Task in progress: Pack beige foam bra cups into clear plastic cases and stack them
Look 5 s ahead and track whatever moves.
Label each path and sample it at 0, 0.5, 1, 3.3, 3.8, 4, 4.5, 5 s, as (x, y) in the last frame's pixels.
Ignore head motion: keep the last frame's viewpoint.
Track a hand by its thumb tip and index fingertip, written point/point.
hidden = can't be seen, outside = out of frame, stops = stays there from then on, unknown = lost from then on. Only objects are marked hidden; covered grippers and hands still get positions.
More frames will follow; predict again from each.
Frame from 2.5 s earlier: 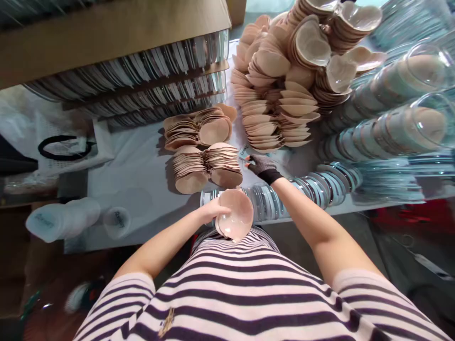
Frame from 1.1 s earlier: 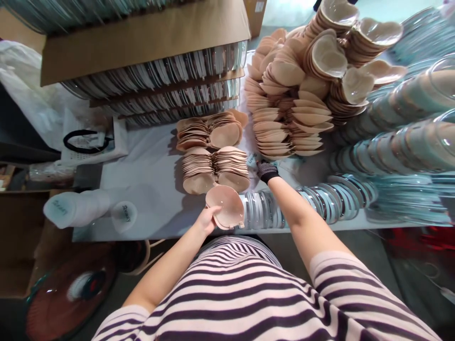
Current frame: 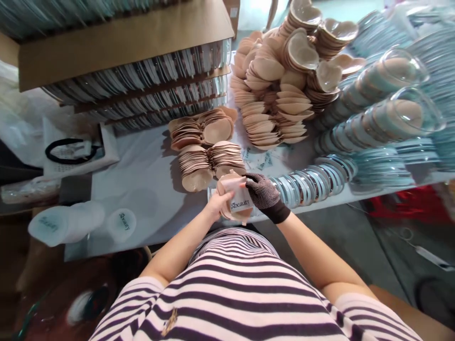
beige foam bra cup pair: (233, 196) (239, 201) (269, 207) (303, 195) (302, 223) (287, 219) (284, 220) (287, 213)
translucent printed label sheet: (239, 196) (271, 184) (272, 187) hidden hidden hidden hidden hidden
left hand: (234, 191)/(234, 183) (240, 199)/(239, 192) (268, 206)/(271, 198) (292, 200)/(290, 195) (282, 207)/(283, 202) (282, 204)/(279, 202) (280, 198)/(282, 201) (279, 206)/(291, 185)
right hand: (248, 185)/(240, 184) (278, 183)/(286, 170) (283, 188)/(275, 190) unknown

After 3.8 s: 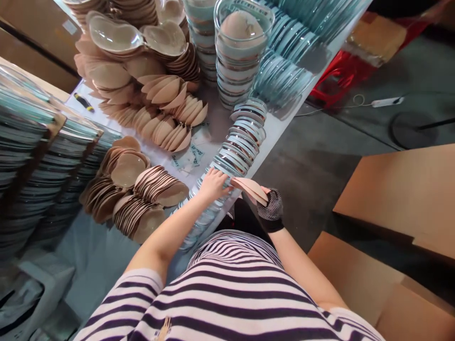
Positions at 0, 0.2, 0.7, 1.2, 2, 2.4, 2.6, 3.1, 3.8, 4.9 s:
beige foam bra cup pair: (250, 190) (240, 195) (238, 197) (235, 191) (235, 180) (233, 182) (232, 180) hidden hidden hidden
left hand: (230, 187)/(228, 182) (228, 184)/(226, 185) (224, 182)/(227, 183) (229, 188)/(224, 163) (233, 197)/(224, 168) (231, 187)/(222, 166) (231, 187)/(223, 165) (230, 195)/(225, 173) (225, 197)/(216, 174) (163, 210)/(163, 205)
right hand: (255, 196)/(257, 187) (250, 203)/(249, 190) (247, 206)/(245, 194) (241, 199)/(242, 187) (241, 188)/(242, 182) (239, 190)/(237, 184) (240, 189)/(235, 185) (237, 179)/(239, 176) (233, 172)/(234, 165) (161, 208)/(162, 206)

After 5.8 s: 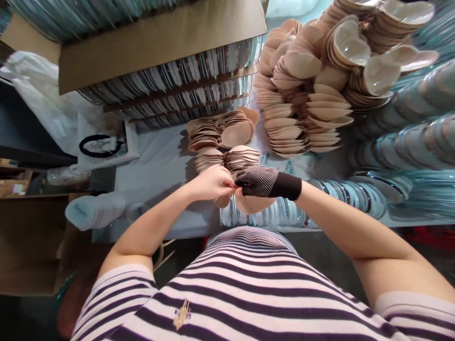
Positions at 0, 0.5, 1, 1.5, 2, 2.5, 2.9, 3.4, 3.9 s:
beige foam bra cup pair: (240, 196) (235, 223) (240, 214) (249, 216) (243, 201) (248, 221) (252, 234) (274, 236) (291, 266)
translucent printed label sheet: hidden hidden hidden hidden hidden (267, 198) (270, 220) (297, 228) (287, 249)
left hand: (234, 189)/(234, 194) (243, 216)/(248, 208) (238, 195)/(241, 193) (252, 212)/(252, 202) (243, 198)/(245, 195) (248, 209)/(253, 201) (248, 221)/(255, 216) (269, 224)/(271, 213) (292, 232)/(292, 229)
right hand: (235, 188)/(234, 190) (251, 199)/(248, 202) (237, 209)/(231, 195) (269, 172)/(265, 165) (279, 161)/(273, 160) (274, 203)/(267, 201) (282, 215)/(271, 208) (294, 225)/(282, 216) (286, 238)/(283, 233)

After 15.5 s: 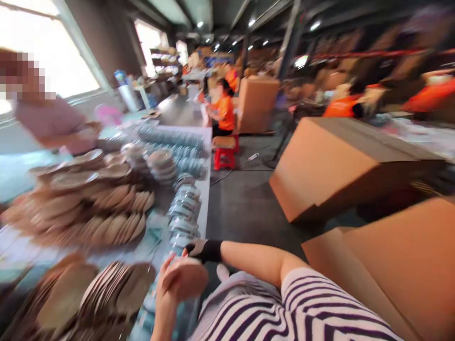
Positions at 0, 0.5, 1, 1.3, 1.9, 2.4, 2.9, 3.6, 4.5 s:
beige foam bra cup pair: hidden (179, 264) (192, 263) (187, 255) (200, 246) (201, 247) (200, 250) (199, 255) (201, 258)
translucent printed label sheet: hidden (186, 243) (193, 256) (184, 252) (199, 251) (201, 252) hidden hidden hidden
right hand: (186, 256)/(189, 261) (182, 245)/(181, 253) (188, 251)/(182, 251) (196, 243)/(192, 231) unknown

